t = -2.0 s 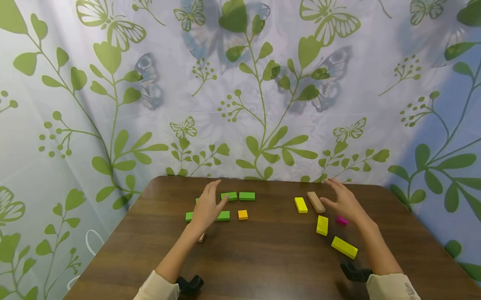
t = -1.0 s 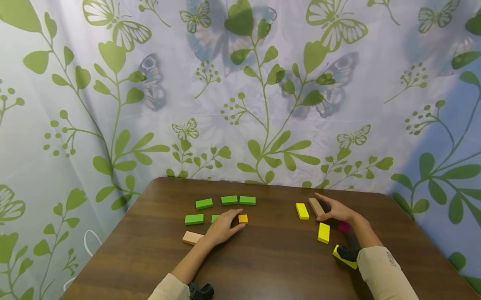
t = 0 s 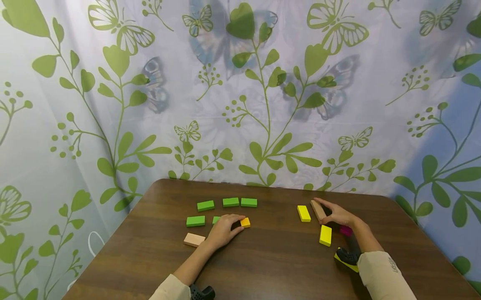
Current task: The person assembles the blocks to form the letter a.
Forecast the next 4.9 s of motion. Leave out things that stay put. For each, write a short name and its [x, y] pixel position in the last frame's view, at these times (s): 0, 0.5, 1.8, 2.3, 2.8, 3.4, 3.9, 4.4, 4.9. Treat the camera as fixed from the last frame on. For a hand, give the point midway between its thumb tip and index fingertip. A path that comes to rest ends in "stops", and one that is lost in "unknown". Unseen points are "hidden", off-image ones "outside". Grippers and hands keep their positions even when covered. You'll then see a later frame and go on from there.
small orange cube: [245, 223] [247, 222] [260, 243] [261, 248] [262, 248] [264, 243] [268, 241] stops
long natural wood block: [319, 211] [319, 210] [276, 223] [273, 229] [271, 228] [268, 226] stops
left hand: [248, 223] [250, 223] [262, 244] [264, 248] [264, 248] [266, 242] stops
right hand: [321, 211] [321, 210] [278, 223] [275, 227] stops

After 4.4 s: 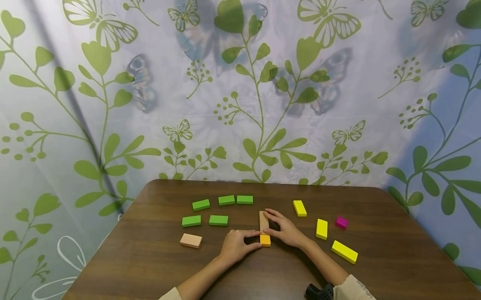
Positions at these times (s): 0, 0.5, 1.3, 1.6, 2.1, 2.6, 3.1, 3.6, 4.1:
green rectangular block: [219, 220] [219, 220] [219, 220] [219, 220] [219, 220] [224, 224] [238, 236] [242, 246] [252, 254]
left hand: [265, 239] [265, 241] [264, 241] [251, 237] [225, 221] [228, 225] [242, 237] [247, 251] [254, 256]

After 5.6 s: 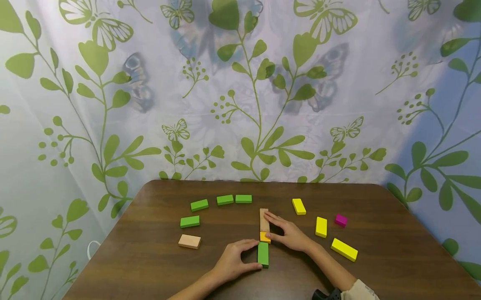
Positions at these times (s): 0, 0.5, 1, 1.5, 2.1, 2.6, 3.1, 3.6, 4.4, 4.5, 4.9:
small orange cube: [265, 238] [265, 238] [265, 238] [265, 238] [265, 238] [265, 238] [265, 238] [269, 236] [275, 233] [276, 233] [280, 233]
long natural wood block: [265, 220] [265, 220] [265, 220] [265, 220] [265, 220] [265, 220] [265, 220] [268, 219] [274, 217] [275, 217] [279, 217]
green rectangular block: [263, 254] [264, 253] [266, 253] [266, 253] [266, 253] [266, 253] [266, 253] [270, 252] [277, 250] [278, 249] [281, 250]

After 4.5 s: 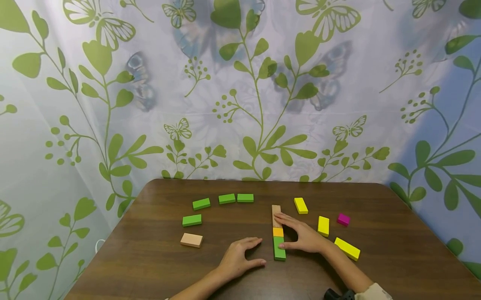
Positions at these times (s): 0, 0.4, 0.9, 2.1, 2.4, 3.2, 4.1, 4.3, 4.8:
green rectangular block: [246, 197] [246, 197] [246, 197] [260, 200] [266, 204] stops
green rectangular block: [227, 198] [227, 198] [227, 198] [227, 198] [227, 198] [227, 198] [227, 198] [227, 199] [238, 201]
left hand: [268, 251] [266, 246] [251, 193] [260, 199] [266, 203] [268, 205] [233, 197] [232, 198] [242, 200]

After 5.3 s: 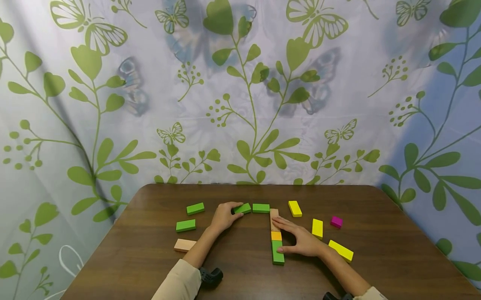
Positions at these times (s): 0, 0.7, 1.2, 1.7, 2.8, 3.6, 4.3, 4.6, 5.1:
green rectangular block: [195, 208] [195, 208] [195, 208] [195, 208] [197, 209] [241, 219] [255, 235] [259, 236] [261, 236]
left hand: [246, 209] [248, 210] [238, 204] [207, 202] [199, 209] [243, 220] [258, 236] [262, 237] [264, 236]

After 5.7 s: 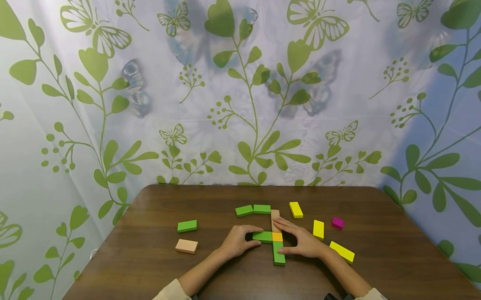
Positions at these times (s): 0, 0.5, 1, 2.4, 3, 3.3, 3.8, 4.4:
green rectangular block: [187, 226] [187, 226] [187, 226] [187, 226] [209, 226] [227, 232] [239, 237] [241, 238]
left hand: [266, 237] [252, 228] [221, 220] [191, 227] [212, 227] [230, 233] [243, 238] [245, 238]

